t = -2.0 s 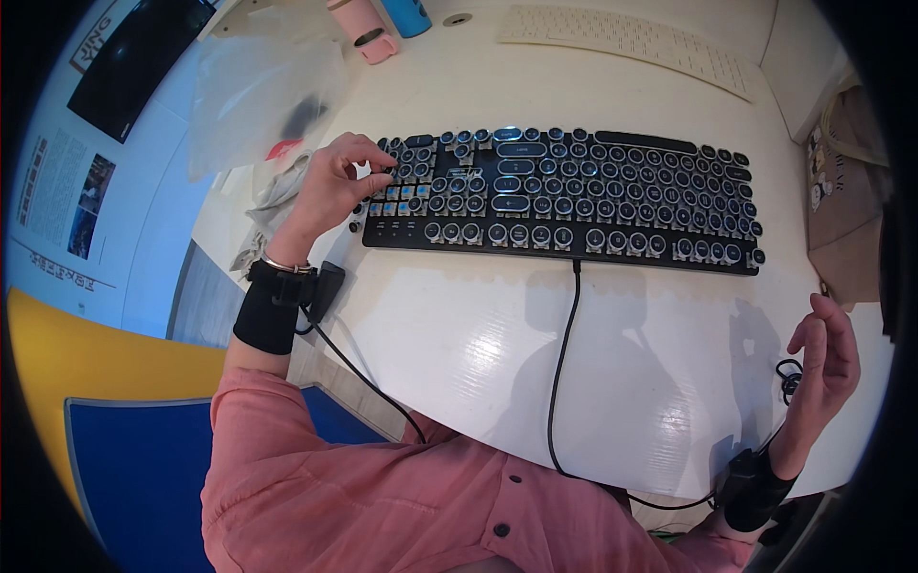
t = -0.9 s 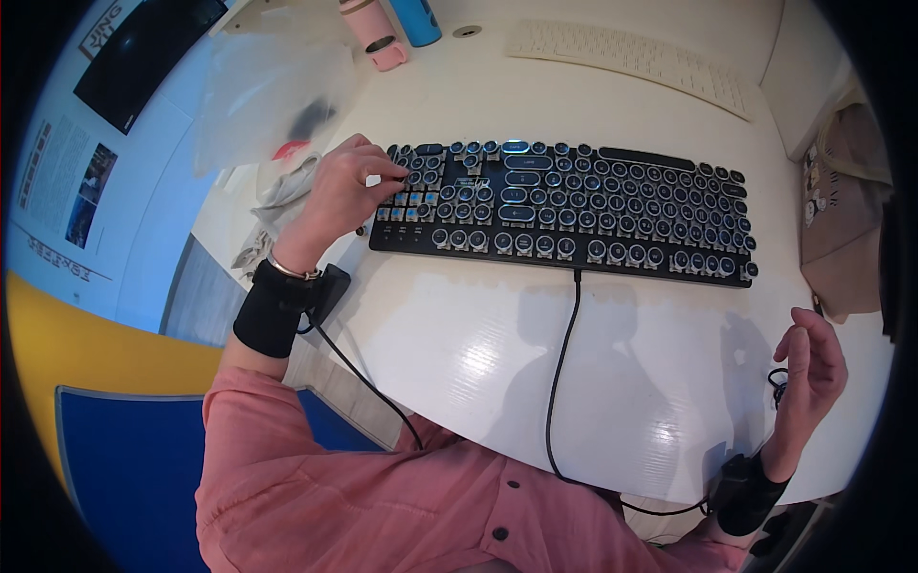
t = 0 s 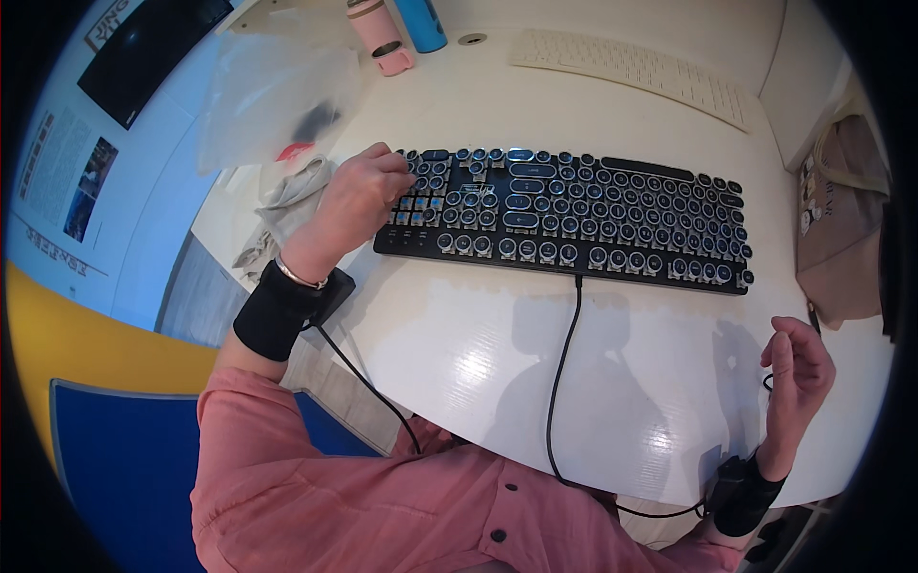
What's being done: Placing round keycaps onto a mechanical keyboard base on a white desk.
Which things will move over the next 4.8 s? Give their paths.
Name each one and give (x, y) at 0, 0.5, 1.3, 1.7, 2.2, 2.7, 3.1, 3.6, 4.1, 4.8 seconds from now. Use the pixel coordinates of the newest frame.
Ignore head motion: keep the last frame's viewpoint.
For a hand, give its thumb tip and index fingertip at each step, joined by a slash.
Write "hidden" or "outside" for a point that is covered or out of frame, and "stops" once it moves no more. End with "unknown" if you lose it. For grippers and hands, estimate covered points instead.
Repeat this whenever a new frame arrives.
round black keycap: (413, 183) (408, 183) (375, 176) (404, 179) (409, 179) (413, 178) stops
left hand: (397, 190)/(409, 179) (399, 181)/(404, 175) (334, 83)/(349, 94) (400, 129)/(397, 148) (414, 145)/(409, 153) (413, 145)/(409, 149) (417, 140)/(407, 151) (412, 147)/(408, 152) stops
right hand: (778, 332)/(776, 322) (772, 325)/(772, 316) (470, 205)/(471, 186) (431, 174)/(438, 167) (433, 176)/(439, 170) (436, 171)/(440, 167) (437, 174)/(437, 168) (434, 175)/(433, 170) stops

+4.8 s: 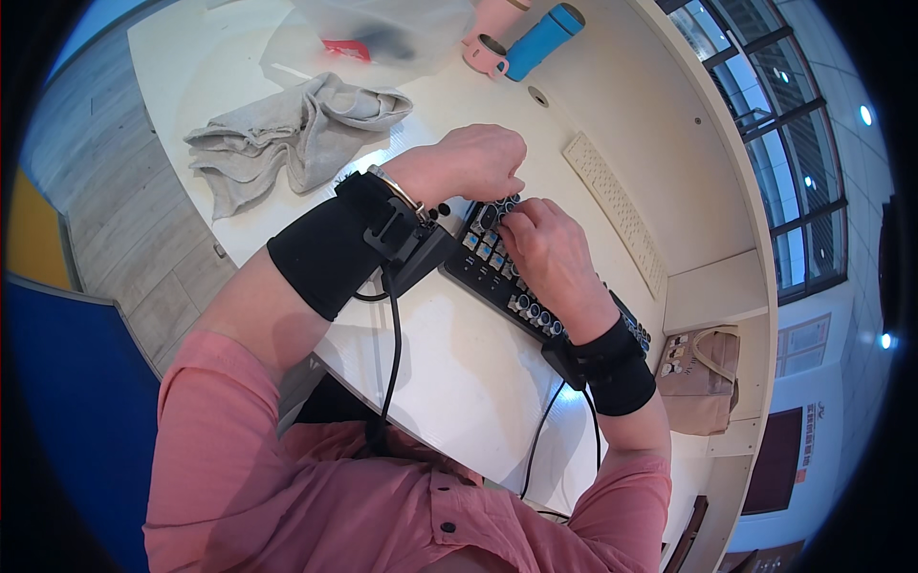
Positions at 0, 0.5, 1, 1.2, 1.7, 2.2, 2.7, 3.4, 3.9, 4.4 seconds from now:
left hand: (509, 184)/(493, 177) (510, 162)/(487, 168) (502, 120)/(484, 135) (504, 122)/(485, 137) (508, 122)/(485, 135) (507, 125)/(485, 137) (509, 117)/(491, 133) (492, 48)/(491, 64) (461, 48)/(464, 63) (412, 155)/(399, 160)
right hand: (513, 229)/(518, 226) (526, 226)/(523, 218) (514, 230)/(512, 222) (512, 226)/(512, 220) (514, 231)/(514, 224) (513, 237)/(514, 231) (536, 216)/(534, 206) (453, 206)/(433, 176) (442, 189)/(428, 173) (425, 191)/(417, 177)

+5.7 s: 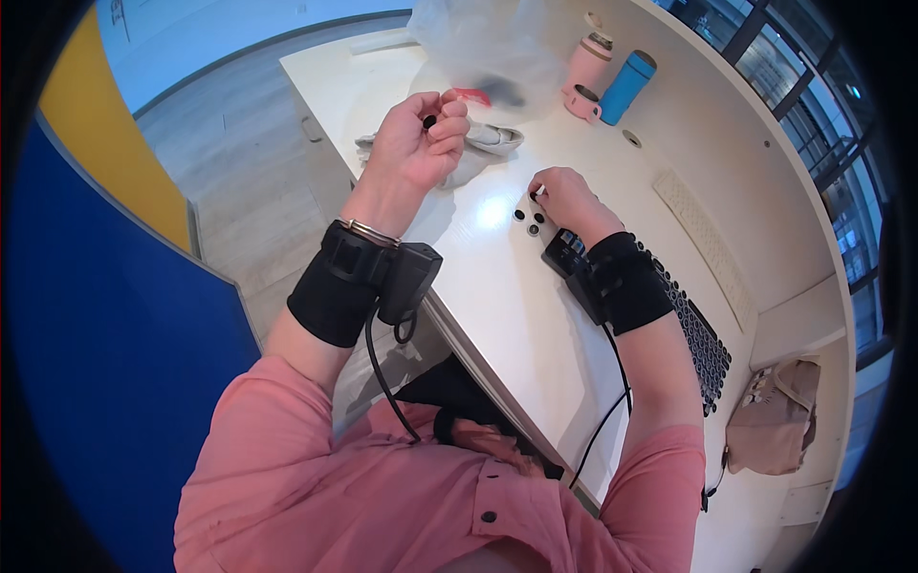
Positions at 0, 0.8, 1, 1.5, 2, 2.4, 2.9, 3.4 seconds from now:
round black keycap: (429, 122) (494, 193) (501, 201) (461, 146) (462, 125) (463, 100) (490, 103) (527, 107)
round black keycap: (535, 196) (541, 199) (539, 182) (474, 144) (473, 127) (473, 109) (505, 111) (544, 116)
left hand: (443, 93)/(452, 95) (492, 164)/(506, 165) (496, 170)/(515, 173) (450, 125)/(472, 118) (456, 58)/(478, 70) (454, 74)/(470, 78) (480, 33)/(498, 48) (536, 78)/(547, 84)
right hand: (542, 196)/(535, 190) (543, 203)/(549, 193) (542, 190)/(548, 180) (491, 301)/(485, 276) (426, 322)/(440, 342) (419, 342)/(424, 341) (424, 326)/(432, 326) (482, 325)/(470, 322)

